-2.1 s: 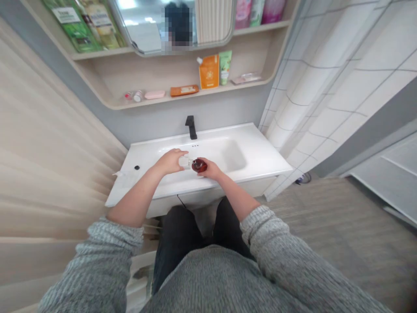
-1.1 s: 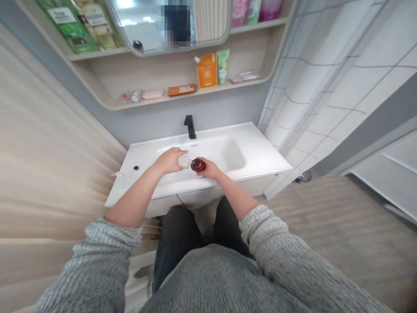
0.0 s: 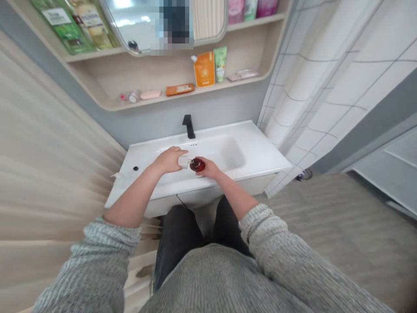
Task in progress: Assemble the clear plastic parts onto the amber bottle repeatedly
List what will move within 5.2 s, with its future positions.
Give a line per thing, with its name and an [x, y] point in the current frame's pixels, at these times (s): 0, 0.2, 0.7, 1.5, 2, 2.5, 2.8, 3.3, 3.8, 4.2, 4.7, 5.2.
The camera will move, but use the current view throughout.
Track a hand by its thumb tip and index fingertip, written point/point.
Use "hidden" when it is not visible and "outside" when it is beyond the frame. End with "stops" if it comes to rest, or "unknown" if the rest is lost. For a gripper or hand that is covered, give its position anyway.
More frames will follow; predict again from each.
clear plastic bottle: [184, 161] [184, 161] [184, 160] [186, 157] [188, 156] [190, 155] [191, 155] [193, 153] [194, 153] [195, 154] [189, 155] [171, 166]
left hand: [181, 167]/[188, 152] [181, 166]/[189, 152] [181, 165]/[190, 152] [182, 161]/[192, 150] [182, 159]/[194, 149] [184, 158]/[196, 149] [185, 157]/[197, 149] [188, 156]/[199, 150] [189, 157]/[200, 150] [190, 158]/[201, 151] [185, 159]/[195, 148] [177, 171]/[167, 162]

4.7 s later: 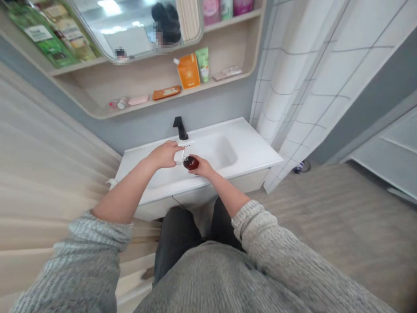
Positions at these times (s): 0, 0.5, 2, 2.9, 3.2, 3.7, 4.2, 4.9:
amber bottle: [191, 163] [192, 164] hidden [253, 143] stops
clear plastic bottle: [179, 156] [165, 169] [167, 172] [172, 171] [173, 172] [184, 169] stops
white pump head with tube: hidden hidden [125, 194] [125, 194] [125, 194] [125, 194] [124, 196] [165, 170]
left hand: [175, 162]/[185, 150] [170, 173]/[160, 166] [172, 177]/[162, 170] [175, 178]/[168, 167] [175, 179]/[170, 166] [161, 177]/[160, 172] [131, 196]/[123, 196] [168, 170]/[168, 170]

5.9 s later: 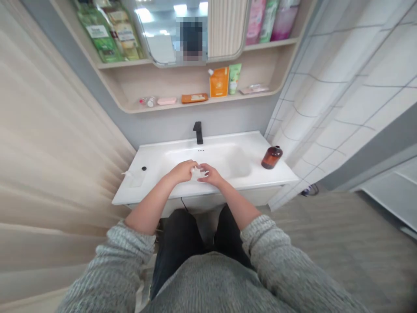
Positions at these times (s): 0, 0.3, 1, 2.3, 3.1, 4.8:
clear plastic bottle: [198, 174] [199, 174] [198, 175] [199, 176] [148, 181] [128, 187]
white pump head with tube: [195, 168] [196, 168] [195, 168] [196, 169] [141, 187] [120, 183]
small black cap: [144, 169] [144, 169] [144, 169] [144, 169] [144, 169] [174, 159]
left hand: [194, 173]/[198, 167] [195, 172]/[196, 168] [193, 173]/[198, 168] [199, 173]/[196, 173] [155, 184]/[142, 180] [176, 162]/[178, 161]
right hand: [197, 180]/[198, 168] [197, 180]/[198, 168] [198, 180]/[198, 168] [203, 179]/[200, 169] [202, 170]/[200, 169] [202, 168]/[200, 170]

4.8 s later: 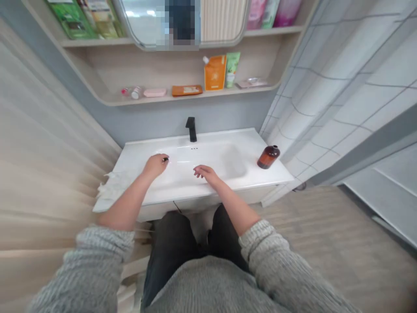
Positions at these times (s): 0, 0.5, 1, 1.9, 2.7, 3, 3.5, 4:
amber bottle: [268, 156] [268, 156] [269, 156] [204, 164] [187, 173] stops
small black cap: [166, 159] [185, 174] [187, 175] [179, 169] [179, 166] [182, 169] stops
left hand: [168, 162]/[169, 161] [186, 176]/[188, 172] [187, 177]/[190, 170] [183, 170]/[181, 168] [180, 167]/[177, 166] [184, 170]/[183, 167] [186, 168]/[184, 168] [187, 169]/[185, 168]
right hand: [196, 169]/[194, 171] [219, 164]/[221, 158] [260, 156]/[286, 148] [197, 171]/[204, 156] [185, 181]/[186, 168] stops

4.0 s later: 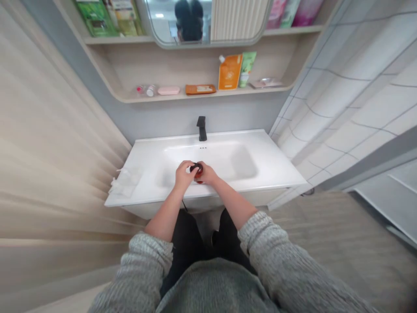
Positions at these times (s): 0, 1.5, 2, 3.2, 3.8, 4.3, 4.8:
amber bottle: [199, 172] [198, 172] [178, 165] [137, 158] stops
white pump head with tube: [113, 183] [113, 183] [113, 183] [113, 183] [113, 183] [113, 183] [104, 188]
small black cap: [192, 168] [192, 166] [170, 154] [129, 149] stops
left hand: [197, 168]/[195, 167] [195, 167]/[193, 164] [174, 155]/[171, 152] [186, 178]/[183, 184] [184, 179]/[182, 183] [148, 175]/[145, 170] [125, 189]/[101, 186]
right hand: [195, 179]/[195, 167] [195, 179]/[195, 167] [193, 170]/[194, 162] [216, 172]/[214, 169] [227, 178]/[226, 177] stops

